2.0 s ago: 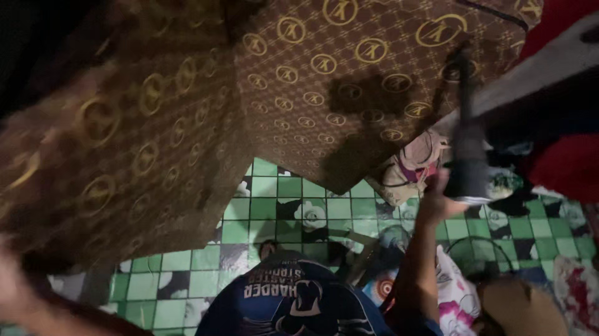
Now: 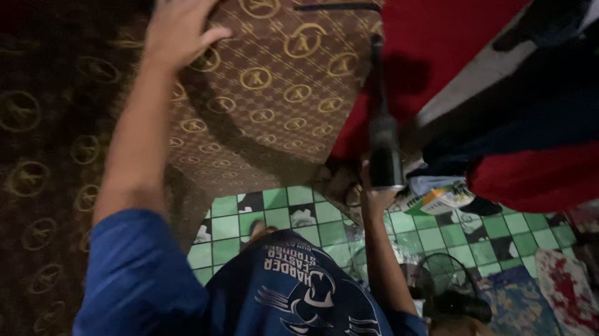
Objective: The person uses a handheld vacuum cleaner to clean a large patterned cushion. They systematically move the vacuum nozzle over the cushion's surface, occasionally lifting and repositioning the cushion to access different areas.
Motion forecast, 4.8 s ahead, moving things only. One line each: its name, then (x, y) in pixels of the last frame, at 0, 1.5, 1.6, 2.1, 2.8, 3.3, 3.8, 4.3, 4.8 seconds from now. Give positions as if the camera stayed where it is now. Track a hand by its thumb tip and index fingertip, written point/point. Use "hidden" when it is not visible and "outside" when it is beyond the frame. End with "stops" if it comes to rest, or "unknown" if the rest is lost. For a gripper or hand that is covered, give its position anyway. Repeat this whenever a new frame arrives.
black handheld vacuum cleaner: (385, 145) (175, 138) (212, 138) (340, 145) (161, 174) (157, 167) (167, 150) (187, 165) (182, 146)
large brown and gold patterned folding cushion: (173, 131) (90, 114) (78, 112) (57, 116) (68, 131) (70, 132) (68, 132) (67, 130) (67, 123)
left hand: (211, 34)/outside outside outside (5, 76)/outside outside outside outside outside outside
right hand: (364, 163)/(374, 157) (182, 180)/(190, 164) (211, 177)/(219, 159) (311, 167)/(315, 168) (197, 190)/(191, 180) (190, 182)/(181, 173) (195, 163)/(204, 155) (216, 184)/(207, 167) (216, 166)/(206, 151)

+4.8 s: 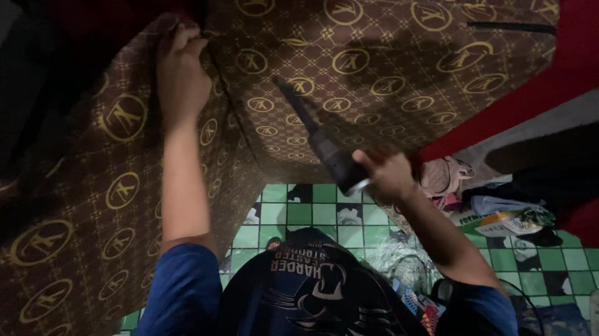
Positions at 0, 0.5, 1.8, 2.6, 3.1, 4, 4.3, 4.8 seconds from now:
black handheld vacuum cleaner: (328, 151) (332, 168) (360, 177) (372, 172) (393, 166) (392, 183) (424, 168) (424, 169)
left hand: (192, 67)/(204, 41) (195, 63)/(207, 44) (293, 61)/(269, 33) (289, 55)/(264, 25) (285, 54)/(260, 25) (282, 56)/(260, 25) (281, 52)/(259, 22) (273, 52)/(253, 22)
right hand: (357, 174)/(354, 159) (360, 195)/(356, 170) (388, 197)/(385, 182) (398, 197)/(399, 179) (427, 187)/(425, 170) (418, 207)/(418, 188) (450, 198)/(457, 177) (442, 195)/(453, 181)

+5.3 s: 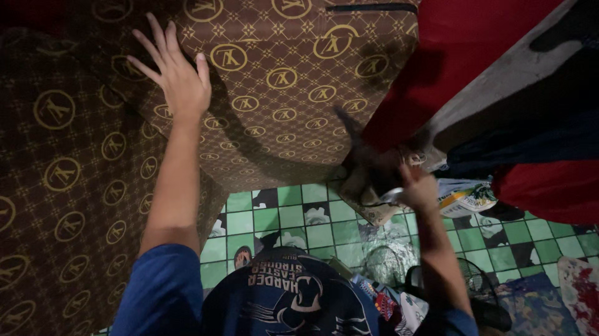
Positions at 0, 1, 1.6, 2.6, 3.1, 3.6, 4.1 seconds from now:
black handheld vacuum cleaner: (371, 161) (372, 176) (433, 148) (357, 180) (303, 188) (235, 192) (250, 187)
large brown and gold patterned folding cushion: (157, 131) (165, 131) (170, 129) (150, 140) (134, 137) (149, 144) (150, 140)
left hand: (199, 53)/(171, 24) (199, 56)/(172, 27) (207, 54)/(178, 24) (154, 135)/(161, 98) (138, 163)/(134, 121) (145, 152)/(140, 119) (150, 154)/(136, 121)
right hand: (403, 182)/(401, 170) (394, 193)/(398, 186) (440, 169)/(452, 162) (347, 192)/(344, 194) (296, 194)/(295, 199) (226, 203)/(228, 208) (257, 211)/(265, 197)

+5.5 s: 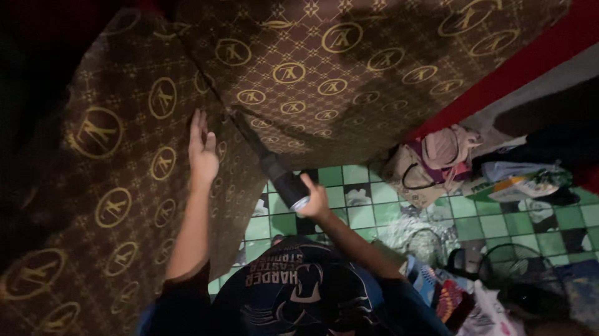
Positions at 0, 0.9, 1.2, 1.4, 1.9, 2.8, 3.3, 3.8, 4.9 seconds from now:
black handheld vacuum cleaner: (278, 172) (441, 153) (448, 147) (389, 151) (304, 150) (460, 136) (487, 135) (332, 137) (465, 80)
large brown and gold patterned folding cushion: (229, 117) (223, 116) (219, 122) (213, 123) (224, 101) (229, 102) (232, 110) (243, 103) (241, 104)
left hand: (211, 134)/(197, 111) (252, 107)/(228, 83) (254, 99)/(228, 81) (248, 94)/(227, 75) (219, 92)/(213, 72) (260, 79)/(239, 56) (272, 82)/(255, 60) (252, 83)/(240, 60) (287, 73)/(269, 47)
right hand: (294, 203)/(302, 174) (432, 174)/(453, 161) (424, 174)/(447, 165) (384, 178)/(390, 168) (326, 167)/(310, 165) (451, 163)/(468, 145) (457, 154)/(477, 148) (336, 169)/(351, 149) (431, 116)/(447, 100)

